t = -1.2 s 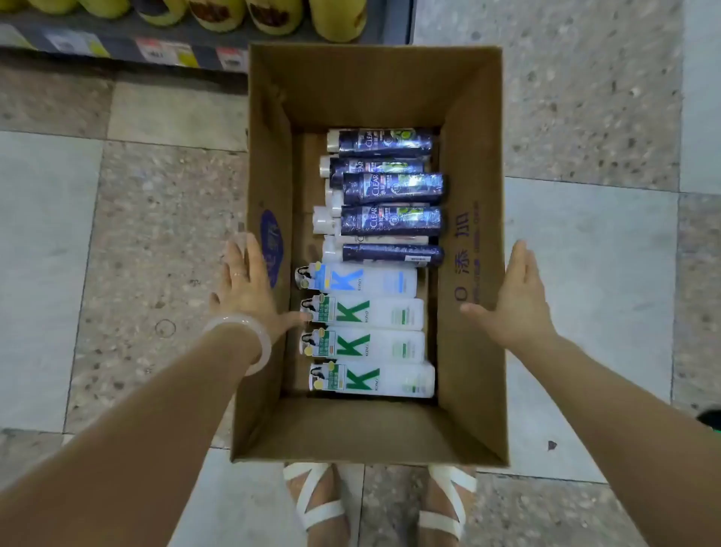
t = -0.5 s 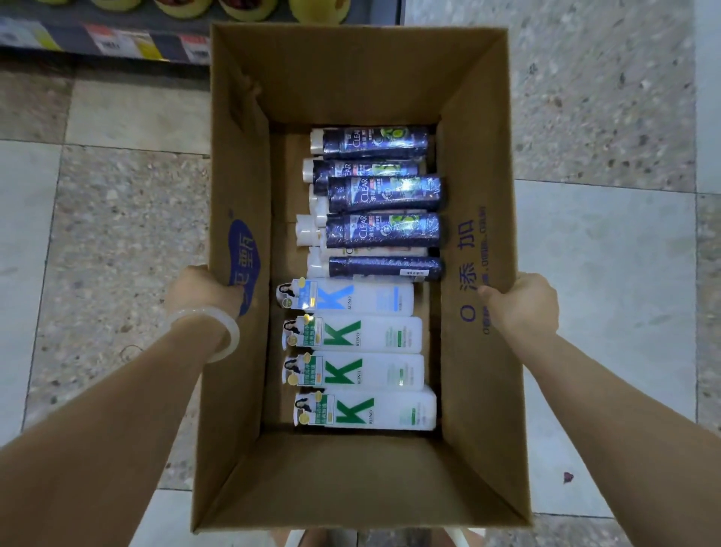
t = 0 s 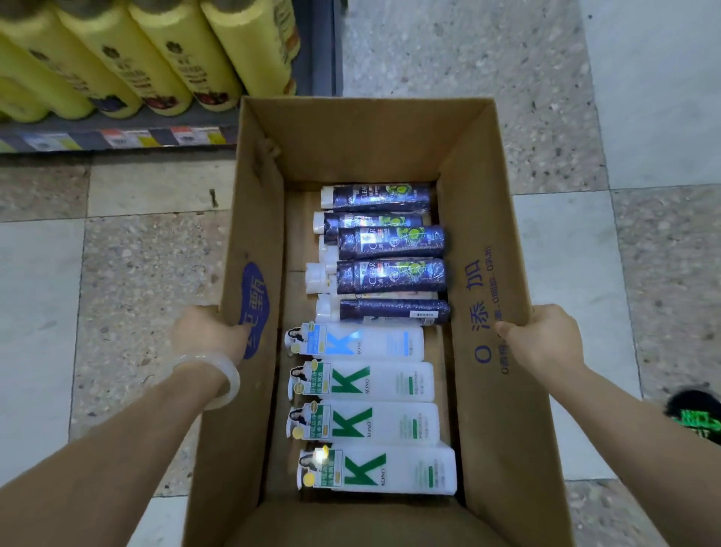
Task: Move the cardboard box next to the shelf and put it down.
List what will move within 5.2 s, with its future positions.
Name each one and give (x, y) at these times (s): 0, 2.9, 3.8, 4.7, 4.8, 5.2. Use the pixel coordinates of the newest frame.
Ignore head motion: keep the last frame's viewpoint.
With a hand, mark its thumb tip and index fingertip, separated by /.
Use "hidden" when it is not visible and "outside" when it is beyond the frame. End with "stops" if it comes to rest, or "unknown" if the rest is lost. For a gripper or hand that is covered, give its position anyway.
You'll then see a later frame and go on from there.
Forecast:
open cardboard box: (370, 338) outside outside outside outside outside
left hand: (248, 323)/(238, 332) outside outside outside outside outside
right hand: (502, 320)/(502, 330) outside outside outside outside outside

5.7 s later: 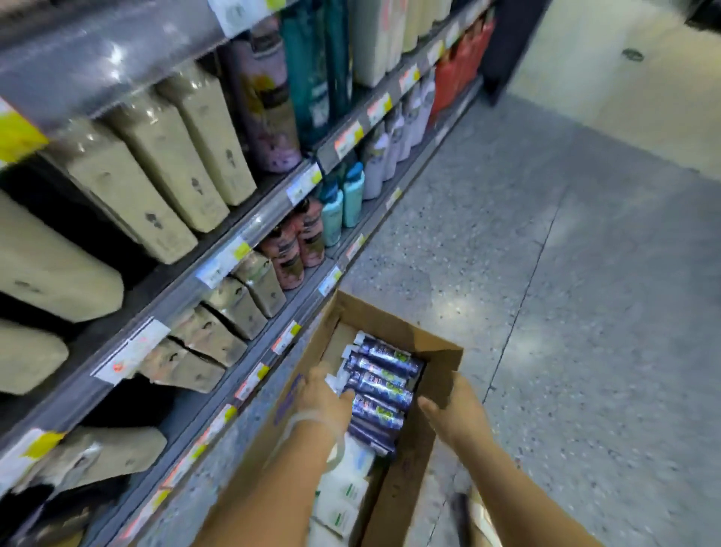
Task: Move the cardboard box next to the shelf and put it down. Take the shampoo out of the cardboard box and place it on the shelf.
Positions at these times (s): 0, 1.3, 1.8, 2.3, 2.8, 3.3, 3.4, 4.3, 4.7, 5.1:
dark blue CLEAR shampoo bottle: (377, 413) (377, 413) (362, 410) (325, 336) hidden hidden hidden outside outside outside
dark blue CLEAR shampoo bottle: (381, 389) (381, 389) (378, 380) (370, 285) outside hidden hidden outside outside outside
left hand: (346, 385)/(316, 365) (367, 416)/(353, 429) (380, 402)/(366, 418) (353, 336)/(332, 338) unknown
right hand: (417, 396)/(440, 374) (379, 400)/(381, 370) (380, 396)/(381, 373) (364, 310)/(368, 283) outside unknown

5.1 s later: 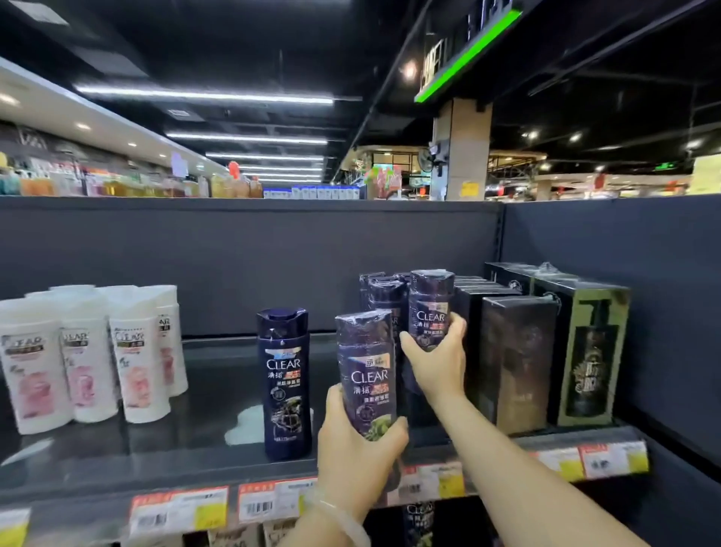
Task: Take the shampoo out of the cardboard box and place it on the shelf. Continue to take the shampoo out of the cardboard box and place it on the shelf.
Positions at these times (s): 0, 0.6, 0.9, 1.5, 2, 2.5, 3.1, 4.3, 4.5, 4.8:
dark blue CLEAR shampoo bottle: (370, 395) (372, 368) (371, 355) (379, 346) (381, 347) (381, 345) (382, 343) (383, 327) (383, 327) hidden
dark blue CLEAR shampoo bottle: (429, 329) (434, 345) (434, 347) (435, 348) (435, 348) (434, 345) (435, 341) (429, 374) hidden hidden
left hand: (404, 422)/(372, 394) (405, 398)/(379, 371) (403, 380)/(378, 359) (409, 366)/(383, 345) (407, 376)/(371, 354) (392, 385)/(374, 367) (397, 383)/(378, 364) outside/(237, 532) outside unknown
right hand: (403, 334)/(437, 314) (409, 351)/(444, 338) (414, 362)/(446, 349) (434, 392)/(470, 354) (432, 395)/(463, 358) (417, 383)/(447, 373) (419, 379)/(446, 367) (303, 546)/(303, 507) outside unknown

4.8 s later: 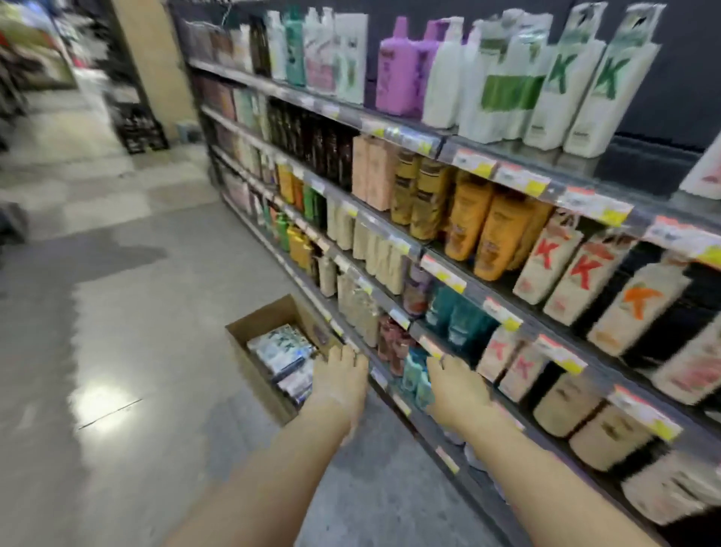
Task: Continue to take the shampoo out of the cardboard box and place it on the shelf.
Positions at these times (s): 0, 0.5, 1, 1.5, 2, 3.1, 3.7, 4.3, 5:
dark blue CLEAR shampoo bottle: hidden (291, 369) (291, 369) (291, 369) (291, 369) (293, 368) (303, 335) (319, 227) (409, 257)
dark blue CLEAR shampoo bottle: hidden (314, 389) (314, 389) (314, 389) (314, 389) (314, 388) (320, 347) (333, 250) (433, 330)
left hand: (351, 397)/(355, 355) (237, 331)/(240, 302) (242, 274)/(248, 263) (267, 334)/(274, 331) (288, 376)/(286, 371) (296, 376)/(294, 368) (301, 344)/(306, 333) (313, 241)/(325, 226) (391, 295)/(434, 253)
right hand: (429, 396)/(432, 366) (303, 317)/(303, 300) (298, 281)/(306, 275) (300, 346)/(317, 347) (306, 381)/(325, 392) (307, 383)/(321, 390) (312, 349)/(322, 346) (327, 252)/(341, 246) (421, 317)/(464, 323)

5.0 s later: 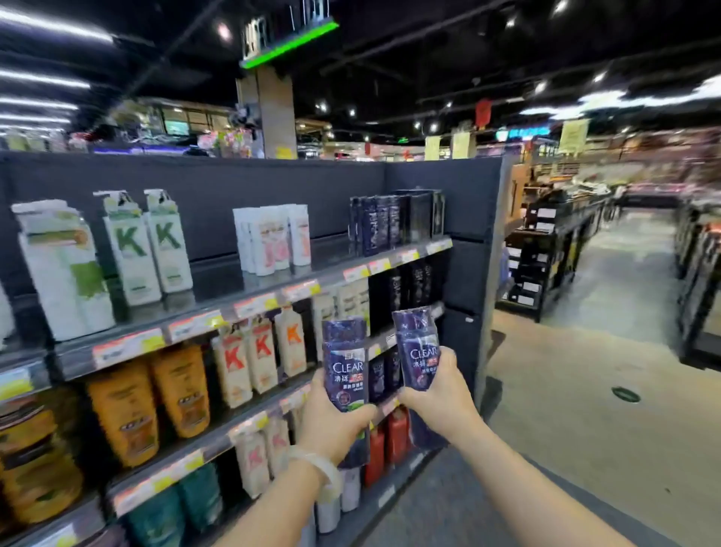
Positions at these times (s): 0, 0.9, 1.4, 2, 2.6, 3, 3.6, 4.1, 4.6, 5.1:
dark blue CLEAR shampoo bottle: (347, 389) (412, 246) (405, 223) (401, 221) (398, 211) (391, 215) (388, 223) stops
dark blue CLEAR shampoo bottle: (421, 376) (443, 242) (414, 213) (401, 221) stops
left hand: (375, 414)/(352, 369) (422, 257)/(414, 241) (410, 232)/(404, 218) (407, 231)/(399, 219) (403, 220)/(397, 209) (397, 222)/(389, 213) (396, 239)/(380, 234) (392, 238)/(382, 234) (391, 238)/(381, 233) (392, 239)/(376, 233)
right hand: (399, 392)/(422, 356) (432, 249)/(443, 237) (406, 219)/(412, 206) (393, 228)/(399, 219) (398, 234)/(406, 220) (402, 237)/(406, 221) (399, 239)/(405, 232) stops

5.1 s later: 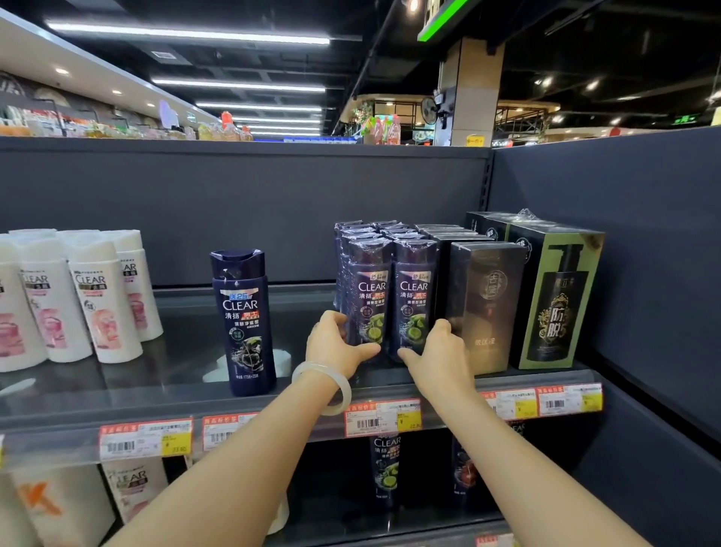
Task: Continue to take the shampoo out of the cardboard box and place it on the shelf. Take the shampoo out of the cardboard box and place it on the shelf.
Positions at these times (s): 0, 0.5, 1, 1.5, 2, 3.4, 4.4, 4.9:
left hand: (378, 344)/(349, 317) (318, 426)/(315, 391) outside unknown
right hand: (401, 344)/(429, 336) (317, 405)/(319, 370) outside unknown

